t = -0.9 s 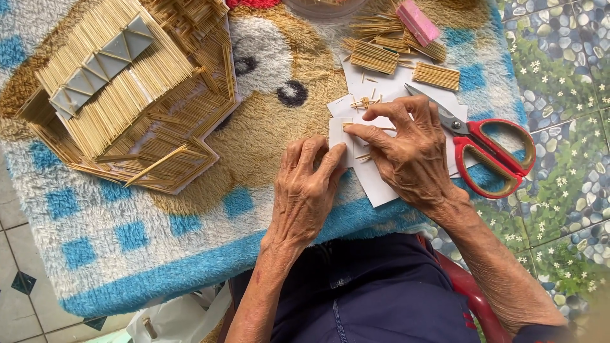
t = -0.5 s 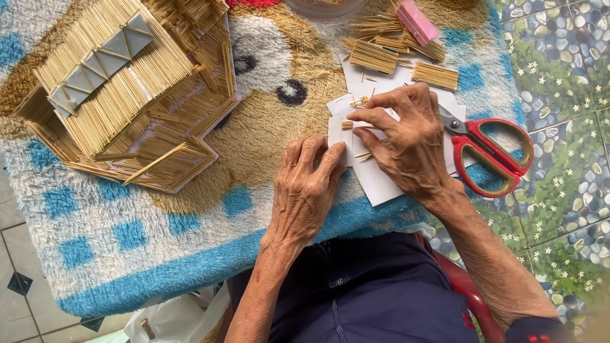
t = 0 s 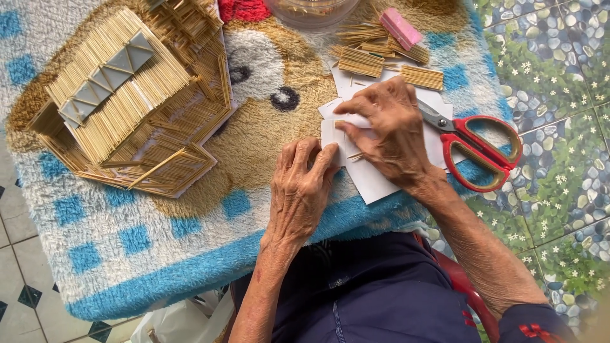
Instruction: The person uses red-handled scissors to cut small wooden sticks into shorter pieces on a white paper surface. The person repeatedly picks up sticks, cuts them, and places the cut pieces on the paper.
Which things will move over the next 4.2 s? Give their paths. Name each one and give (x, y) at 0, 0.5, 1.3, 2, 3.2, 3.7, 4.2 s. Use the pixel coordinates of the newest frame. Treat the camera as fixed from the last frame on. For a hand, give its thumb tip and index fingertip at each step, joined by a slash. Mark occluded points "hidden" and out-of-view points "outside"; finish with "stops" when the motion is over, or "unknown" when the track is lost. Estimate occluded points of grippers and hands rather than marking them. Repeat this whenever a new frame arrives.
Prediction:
tiny cut wooden stick piece: hidden hidden (354, 109) (343, 117) (343, 113) (383, 96) hidden
left hand: (335, 162)/(333, 149) (336, 160)/(333, 149) (335, 159)/(332, 150) (335, 164)/(329, 144) (340, 166)/(330, 140) (282, 49)/(295, 42) (260, 20)/(273, 5)
right hand: (335, 124)/(340, 114) (379, 99)/(381, 93) (357, 108)/(360, 103) (346, 117)/(349, 116) (348, 113)/(348, 111) (386, 92)/(388, 90) outside

